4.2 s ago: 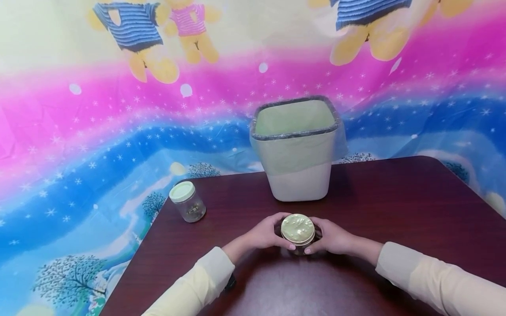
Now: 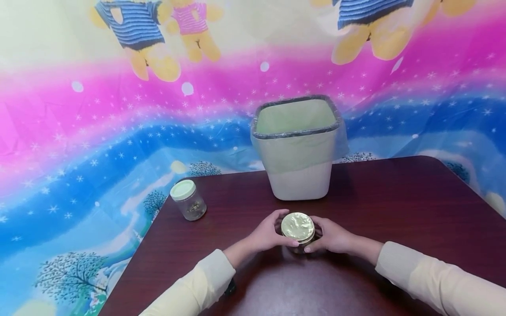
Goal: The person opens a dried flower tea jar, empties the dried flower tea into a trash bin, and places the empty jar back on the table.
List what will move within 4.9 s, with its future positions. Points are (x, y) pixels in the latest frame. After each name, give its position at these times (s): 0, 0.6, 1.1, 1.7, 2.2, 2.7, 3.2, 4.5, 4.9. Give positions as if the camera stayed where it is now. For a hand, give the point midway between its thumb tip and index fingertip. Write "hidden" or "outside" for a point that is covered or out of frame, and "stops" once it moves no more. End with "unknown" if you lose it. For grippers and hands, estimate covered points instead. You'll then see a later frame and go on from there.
gold metal jar lid: (297, 226) (297, 226) (298, 227) (297, 226) (297, 226) (298, 226) (297, 227) (287, 212) (273, 205)
left hand: (296, 227) (298, 230) (299, 231) (300, 232) (297, 228) (296, 228) (300, 231) (289, 215) (274, 208)

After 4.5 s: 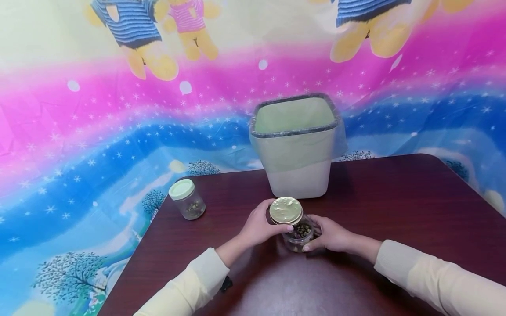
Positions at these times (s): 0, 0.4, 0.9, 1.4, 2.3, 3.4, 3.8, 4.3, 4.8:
gold metal jar lid: (285, 211) (272, 204) (264, 205) (262, 204) (263, 206) stops
left hand: (288, 214) (273, 208) (266, 207) (263, 206) (264, 209) (264, 213) (264, 213) (260, 205) (257, 182)

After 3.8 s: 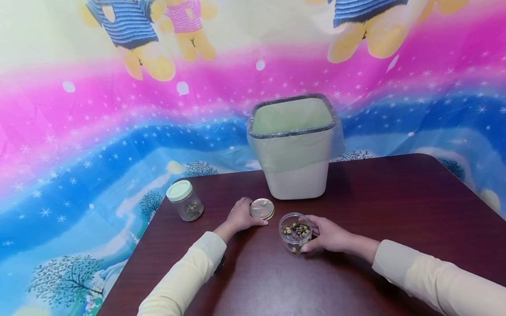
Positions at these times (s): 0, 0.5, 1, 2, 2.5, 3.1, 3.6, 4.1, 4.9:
clear jar of dried flower tea: (296, 233) hidden hidden (296, 234) (296, 234) (295, 234) (299, 231) (307, 213) (334, 179)
left hand: (263, 214) (258, 206) (255, 183) (250, 129) (255, 124) stops

